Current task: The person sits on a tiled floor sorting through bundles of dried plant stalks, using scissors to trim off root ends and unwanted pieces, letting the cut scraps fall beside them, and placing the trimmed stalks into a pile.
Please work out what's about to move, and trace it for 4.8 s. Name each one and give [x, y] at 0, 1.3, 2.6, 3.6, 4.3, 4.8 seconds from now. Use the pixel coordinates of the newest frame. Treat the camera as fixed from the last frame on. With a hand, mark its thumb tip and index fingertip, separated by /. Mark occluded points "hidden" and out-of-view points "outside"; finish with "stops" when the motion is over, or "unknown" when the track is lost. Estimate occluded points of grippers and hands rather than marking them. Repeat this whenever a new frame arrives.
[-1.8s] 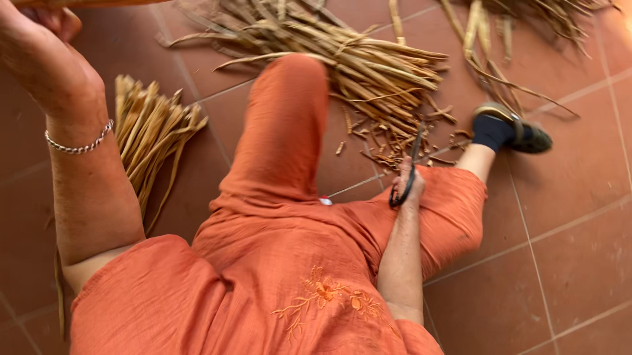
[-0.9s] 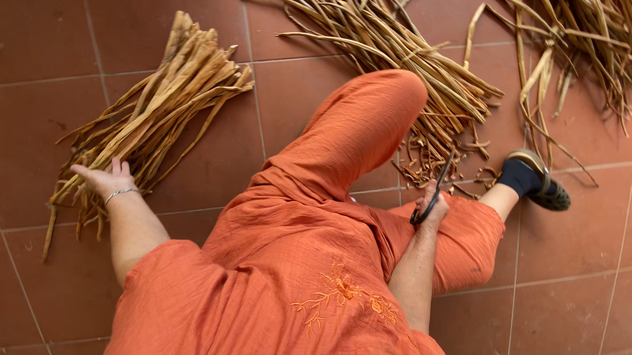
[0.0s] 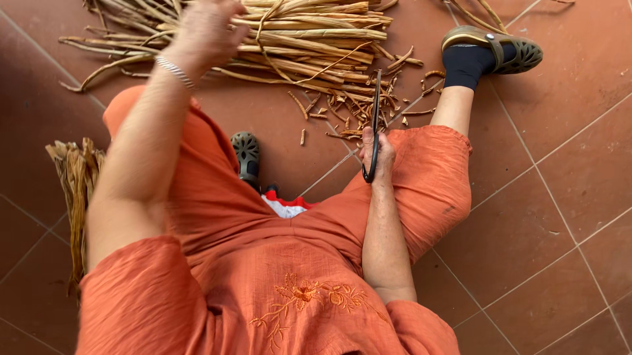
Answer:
black-handled scissors: [374, 133] [377, 91] [287, 49] [375, 104] [382, 83] [372, 91]
bundle of dried stalks: hidden hidden outside outside [276, 8] [331, 52]
left hand: [253, 20]/[249, 7] outside outside outside [329, 12]/outside [344, 60]/[348, 65]
right hand: [366, 122]/[362, 138] [386, 81]/[360, 88] [311, 30]/[264, 49] [400, 100]/[359, 101] [394, 77]/[364, 80] [377, 93]/[366, 78]

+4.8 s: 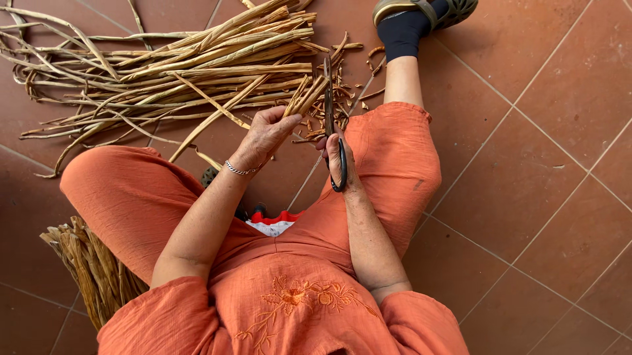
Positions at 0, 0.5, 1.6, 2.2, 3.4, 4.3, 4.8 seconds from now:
black-handled scissors: [331, 128] [324, 122] [311, 115] [311, 116] [343, 106] [311, 102] [308, 112]
bundle of dried stalks: [288, 113] [280, 107] [263, 102] [261, 101] [224, 46] [253, 69] [253, 89]
left hand: [299, 117]/[305, 117] [290, 114]/[294, 117] [274, 104]/[279, 108] [273, 104]/[275, 111] [250, 37]/[237, 26] [276, 72]/[281, 76] [271, 98]/[278, 107]
right hand: [333, 132]/[325, 117] [324, 129]/[319, 127] [311, 126]/[313, 111] [310, 121]/[301, 131] [367, 101]/[324, 107] [313, 97]/[299, 114] [310, 121]/[303, 115]

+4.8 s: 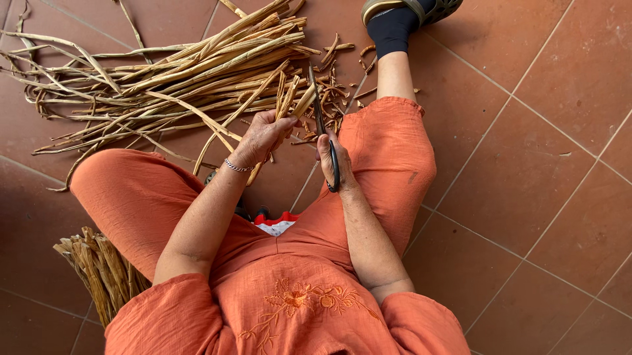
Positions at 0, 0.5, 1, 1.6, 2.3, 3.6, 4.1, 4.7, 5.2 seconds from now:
black-handled scissors: [322, 128] [324, 128] [330, 120] [314, 116] [319, 122] [337, 115] [342, 113] [349, 116] [332, 121]
bundle of dried stalks: [278, 113] [279, 116] [252, 80] [259, 82] [270, 103] [245, 105] [248, 104] [271, 142] [282, 129]
left hand: [293, 120]/[298, 125] [293, 120]/[297, 126] [267, 72]/[262, 67] [276, 73]/[279, 76] [288, 101]/[289, 109] [249, 103]/[253, 85] [265, 109]/[257, 99] [277, 158]/[277, 151] [294, 143]/[295, 127]
right hand: [324, 135]/[317, 130] [326, 132]/[314, 139] [337, 120]/[317, 127] [313, 116]/[308, 126] [318, 127]/[314, 133] [350, 115]/[321, 117] [330, 111]/[327, 110] [317, 126]/[334, 105] [301, 136]/[318, 113]

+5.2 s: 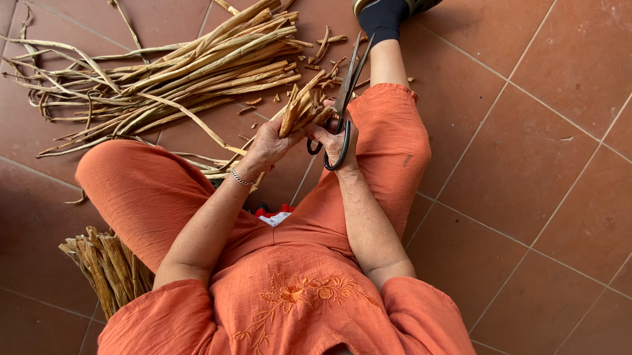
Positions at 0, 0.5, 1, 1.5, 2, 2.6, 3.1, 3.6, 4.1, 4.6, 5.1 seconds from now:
black-handled scissors: [340, 110] [318, 115] [309, 118] [306, 118] [307, 122] [345, 110] [341, 109] [339, 107] [303, 115] [293, 120] [305, 117]
bundle of dried stalks: [292, 120] [268, 109] [265, 106] [263, 106] [266, 107] [277, 101] [264, 100] [278, 130] [254, 109] stops
left hand: [304, 133]/[305, 118] [282, 112]/[284, 110] [279, 108]/[280, 105] [277, 108]/[278, 107] [281, 109]/[281, 111] [292, 107]/[280, 107] [282, 104]/[281, 92] [293, 140]/[293, 138] [274, 114]/[272, 114] [267, 108]/[265, 106] [267, 109]/[268, 105]
right hand: [310, 126]/[326, 103] [309, 124]/[307, 116] [307, 130]/[309, 112] [306, 130]/[308, 114] [307, 126]/[303, 131] [354, 111]/[330, 113] [325, 108]/[330, 109] [317, 121]/[327, 98] [300, 122]/[294, 116] [290, 131]/[292, 119] [306, 122]/[299, 127]

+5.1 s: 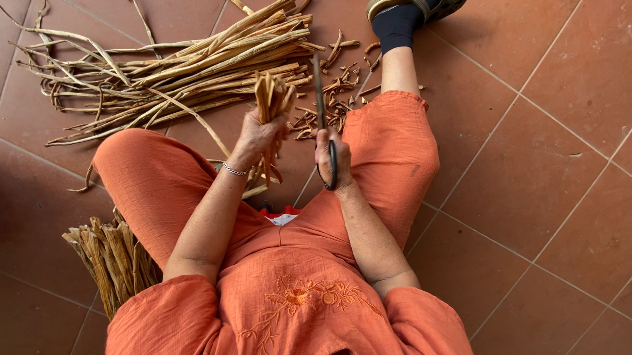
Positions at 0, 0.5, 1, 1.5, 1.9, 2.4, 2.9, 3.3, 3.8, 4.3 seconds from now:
black-handled scissors: [323, 124] [348, 118] [349, 113] [346, 115] [347, 113] [330, 107] [320, 110] [318, 113] [337, 105] [336, 98]
bundle of dried stalks: [270, 110] [267, 89] [273, 76] [267, 76] [274, 87] [276, 76] [275, 89] [275, 91] [231, 41] [266, 8]
left hand: [286, 114]/[287, 111] [279, 89]/[270, 90] [276, 67]/[277, 56] [278, 77]/[273, 73] [280, 83]/[283, 73] [300, 81]/[299, 72] [296, 96]/[297, 88] [297, 99]/[298, 91] [245, 17]/[242, 6] [283, 6]/outside
right hand: [324, 130]/[315, 134] [359, 116]/[333, 121] [359, 111]/[333, 116] [355, 112]/[331, 118] [356, 109]/[331, 115] [331, 106]/[319, 120] [321, 118]/[321, 108] [317, 118]/[314, 121] [346, 101]/[321, 109] [347, 94]/[321, 102]

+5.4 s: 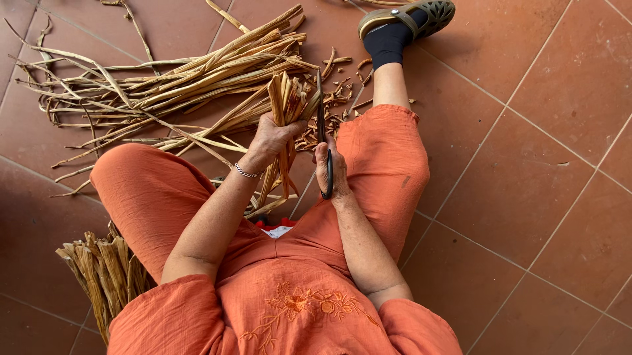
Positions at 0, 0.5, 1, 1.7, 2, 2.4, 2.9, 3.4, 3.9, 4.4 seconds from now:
black-handled scissors: [323, 136] [319, 135] [328, 135] [324, 131] [317, 132] [322, 134] [342, 133] [340, 134] [329, 131] [317, 129]
bundle of dried stalks: [283, 113] [276, 115] [245, 86] [257, 83] [265, 97] [279, 111] [258, 96] [278, 106] [267, 90] [268, 100]
left hand: [304, 122]/[304, 118] [297, 120]/[296, 116] [256, 84]/[260, 83] [273, 83]/[277, 75] [287, 103]/[288, 98] [298, 122]/[298, 119] [264, 105]/[267, 96] [289, 111]/[281, 96] [288, 96]/[288, 94] [290, 111]/[289, 102]
right hand: [322, 142]/[321, 133] [321, 139]/[312, 146] [333, 135]/[317, 138] [325, 132]/[313, 136] [314, 137]/[315, 133] [321, 141]/[319, 141] [349, 132]/[327, 136] [351, 131]/[326, 135] [328, 131]/[318, 133] [312, 137]/[318, 123]

